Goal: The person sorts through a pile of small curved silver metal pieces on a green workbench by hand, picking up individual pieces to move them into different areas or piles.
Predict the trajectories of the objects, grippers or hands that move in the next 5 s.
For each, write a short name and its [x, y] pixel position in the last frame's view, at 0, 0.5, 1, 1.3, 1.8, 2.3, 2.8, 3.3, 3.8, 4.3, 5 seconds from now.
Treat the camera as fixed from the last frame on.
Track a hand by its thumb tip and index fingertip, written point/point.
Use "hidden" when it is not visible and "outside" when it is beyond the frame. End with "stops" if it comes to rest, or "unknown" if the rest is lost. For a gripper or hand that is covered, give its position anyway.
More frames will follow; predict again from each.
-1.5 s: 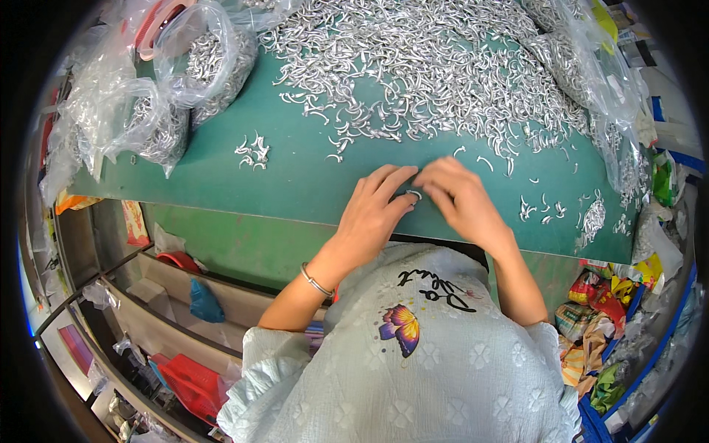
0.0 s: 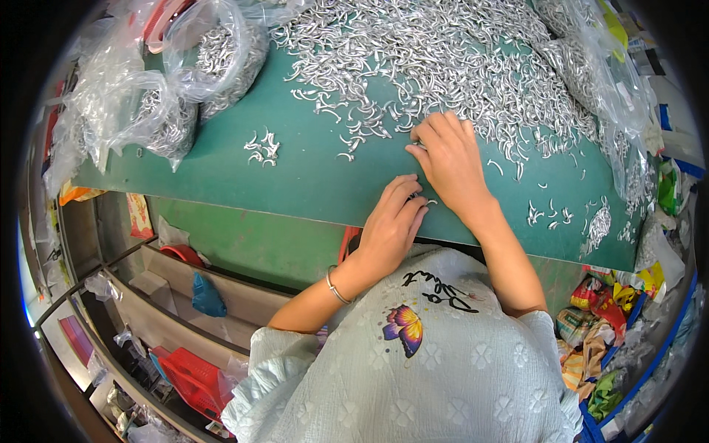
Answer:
left hand: [421, 212]/[424, 202] [396, 200]/[404, 188] [360, 159]/[355, 141] [353, 152]/[347, 142] [366, 162]/[365, 156] [370, 179]/[373, 161] [339, 146]/[339, 140] [336, 146]/[335, 141] [392, 188]/[396, 179] [393, 181]/[393, 169] [434, 204]/[439, 187]
right hand: [415, 148]/[419, 141] [407, 160]/[411, 152] [411, 150]/[414, 141] [408, 128]/[408, 124] [385, 149]/[386, 143] [429, 183]/[429, 175] [403, 151]/[405, 148] [445, 179]/[444, 168] [463, 176]/[465, 171] [460, 197]/[462, 192] [457, 215]/[467, 195]

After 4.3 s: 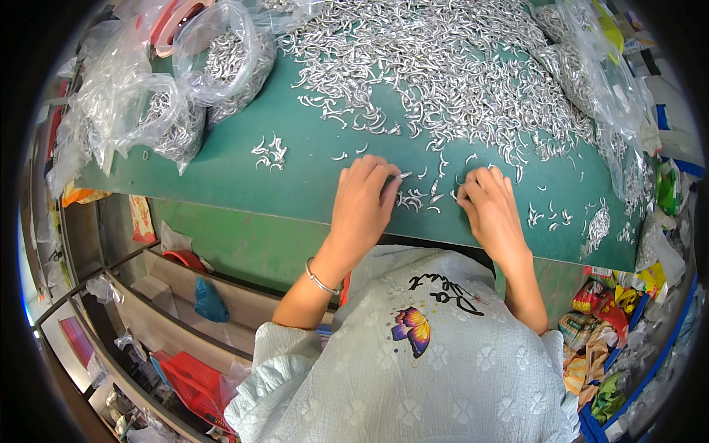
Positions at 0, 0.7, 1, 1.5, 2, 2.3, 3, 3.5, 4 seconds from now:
left hand: [397, 184]/[398, 173] [437, 207]/[441, 191] [429, 212]/[433, 197] [426, 238]/[442, 250] [286, 152]/[285, 139] [344, 161]/[340, 145] [382, 197]/[378, 177] [355, 190]/[350, 180] [353, 188]/[345, 180]
right hand: [462, 201]/[464, 196] [460, 218]/[469, 198] [471, 230]/[474, 220] [444, 256]/[440, 246] [464, 206]/[466, 191] [488, 175]/[493, 158] [387, 164]/[388, 153] [400, 141]/[399, 127] [371, 181]/[374, 174]

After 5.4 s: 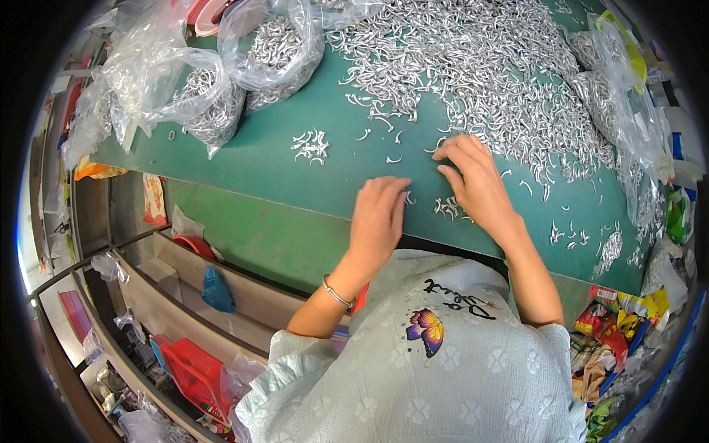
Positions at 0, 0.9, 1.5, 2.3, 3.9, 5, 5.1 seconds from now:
small handful of curved silver metal pieces: [408, 198] [404, 199] [402, 201] [388, 182] [373, 180] [361, 184] [362, 184]
left hand: [397, 195]/[403, 179] [404, 206]/[403, 193] [390, 208]/[394, 195] [388, 193]/[384, 182] [380, 183]/[373, 172] [368, 184]/[359, 177] [369, 184]/[361, 177]
right hand: [442, 170]/[440, 157] [430, 199]/[433, 190] [416, 202]/[418, 198] [403, 177]/[404, 164] [433, 170]/[433, 155] [394, 136]/[396, 127] [400, 132]/[401, 126]

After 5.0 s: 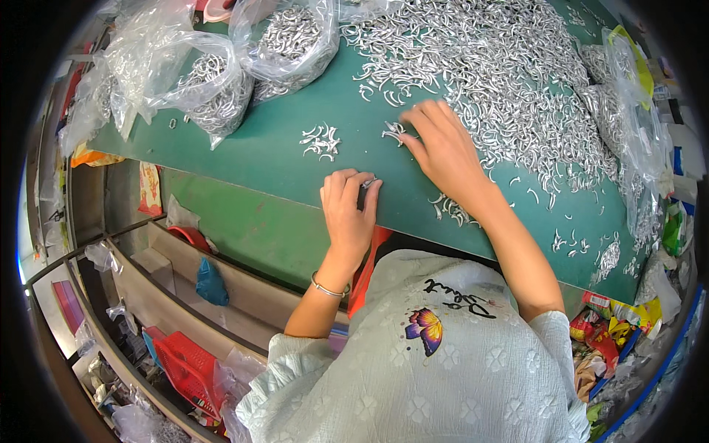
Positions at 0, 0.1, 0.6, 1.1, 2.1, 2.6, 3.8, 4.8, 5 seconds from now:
left hand: [375, 183]/[368, 176] [377, 183]/[370, 176] [377, 182]/[370, 176] [378, 182]/[370, 176] [376, 180]/[369, 175] [371, 178]/[366, 174] [346, 178]/[344, 173] [361, 169]/[361, 160] [370, 164]/[373, 153]
right hand: [405, 136]/[409, 127] [411, 132]/[413, 126] [433, 137]/[431, 129] [395, 125]/[391, 119] [393, 165]/[398, 159] [433, 183]/[434, 172] [381, 170]/[375, 156] [407, 172]/[396, 155] [400, 173]/[387, 151]

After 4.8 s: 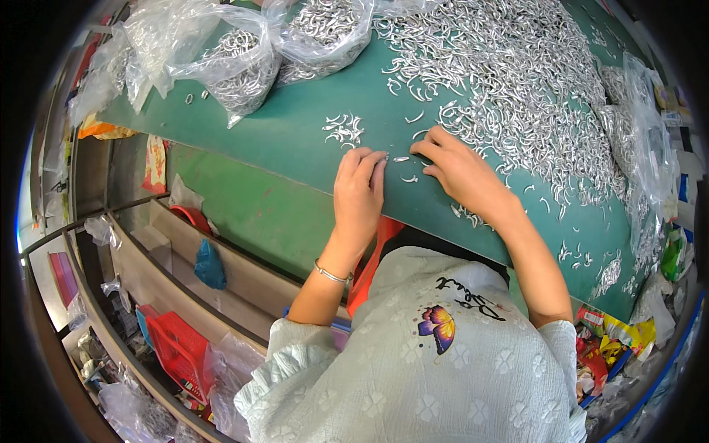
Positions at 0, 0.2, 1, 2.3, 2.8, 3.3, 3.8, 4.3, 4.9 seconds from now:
small handful of curved silver metal pieces: hidden hidden hidden hidden hidden [418, 191] [403, 196] [390, 171] [374, 144]
small curved silver metal piece: [401, 159] [401, 159] [367, 156] [416, 173] [408, 168] [430, 181] hidden hidden hidden
left hand: [380, 161]/[381, 152] [390, 157]/[394, 147] [366, 164]/[361, 160] [407, 205]/[421, 192] [407, 179]/[397, 171] [422, 181]/[417, 178] [409, 192]/[414, 181] [441, 208]/[439, 201] [388, 171]/[386, 162]
right hand: [426, 170]/[417, 151] [419, 169]/[408, 147] [416, 177]/[417, 168] [492, 215]/[493, 205] [478, 209]/[481, 197] [457, 205]/[461, 199] [460, 206]/[462, 201] [464, 198]/[466, 191] [452, 173]/[446, 162]

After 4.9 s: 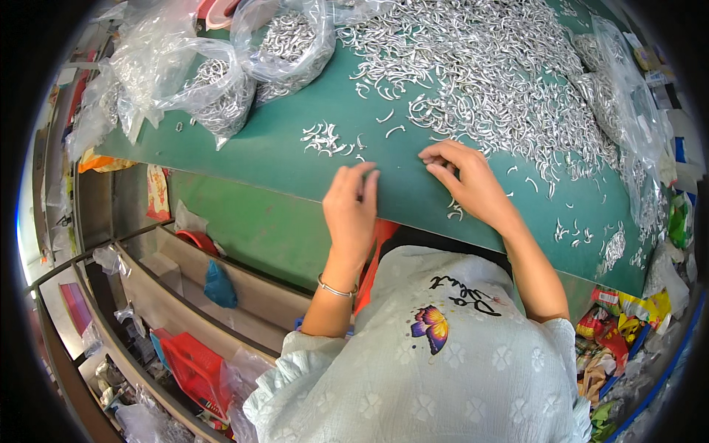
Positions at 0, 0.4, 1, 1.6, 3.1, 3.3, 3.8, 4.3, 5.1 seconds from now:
bunch of curved silver metal pieces: [454, 208] [454, 208] [454, 208] [462, 202] [420, 245] [443, 246] [504, 248] [534, 238] [569, 225]
left hand: [368, 172]/[364, 164] [396, 174]/[400, 165] [430, 192]/[440, 174] [438, 209]/[445, 191] [413, 209]/[445, 214] [418, 218]/[440, 227] [504, 220]/[505, 247] [543, 192]/[549, 205] [551, 214]/[555, 187]
right hand: [431, 165]/[424, 155] [491, 195]/[482, 183] [471, 210]/[472, 198] [470, 207]/[476, 203] [426, 251]/[418, 223] [425, 276]/[420, 264] [513, 231]/[501, 212] [589, 237]/[593, 223] [566, 233]/[579, 213]

